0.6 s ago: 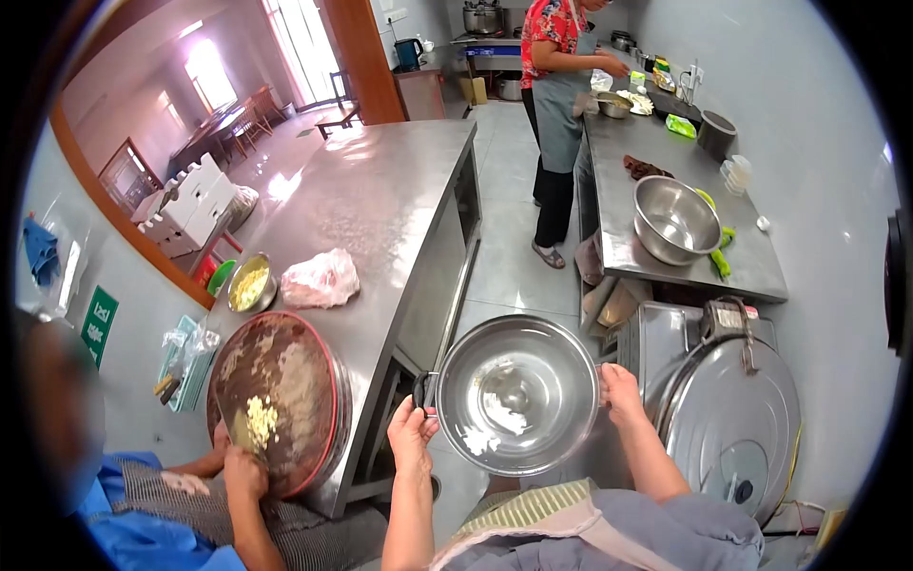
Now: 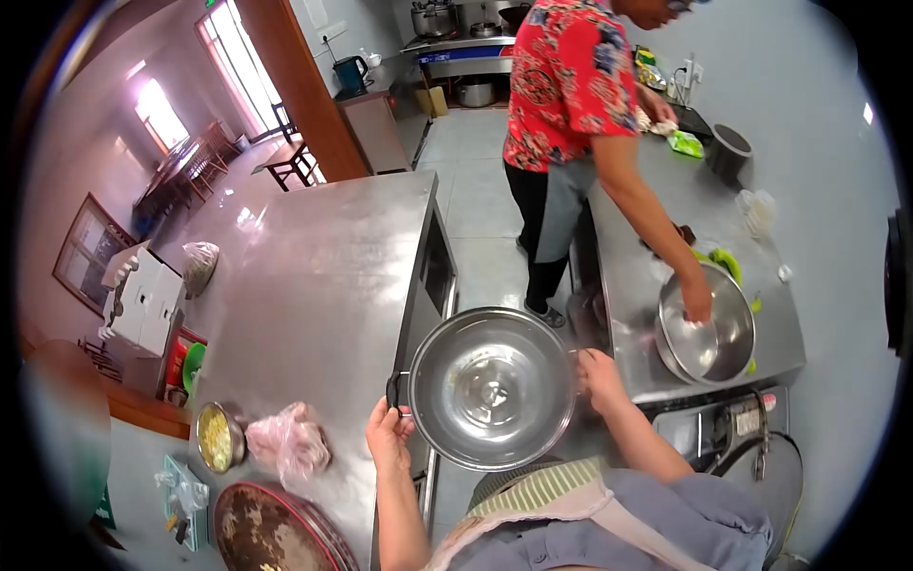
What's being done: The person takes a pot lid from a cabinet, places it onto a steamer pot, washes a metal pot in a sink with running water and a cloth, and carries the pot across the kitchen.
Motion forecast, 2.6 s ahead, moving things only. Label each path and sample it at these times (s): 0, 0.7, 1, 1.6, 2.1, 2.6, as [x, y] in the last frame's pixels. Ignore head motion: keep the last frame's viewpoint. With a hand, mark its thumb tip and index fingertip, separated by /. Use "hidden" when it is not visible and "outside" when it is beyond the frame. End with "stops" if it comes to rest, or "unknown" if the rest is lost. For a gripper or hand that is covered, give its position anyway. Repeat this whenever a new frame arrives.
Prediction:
steel pot with black handles: [492, 388] [410, 187] [386, 165] [372, 135] [394, 111] [445, 68]
left hand: [392, 408]/[391, 395] [351, 216]/[348, 215] [337, 193]/[333, 195] [336, 159]/[333, 162] [359, 121]/[356, 123] [413, 74]/[410, 76]
right hand: [580, 350]/[574, 358] [462, 158]/[461, 163] [426, 137]/[424, 141] [399, 113]/[398, 118] [420, 99]/[420, 103] [471, 61]/[470, 64]

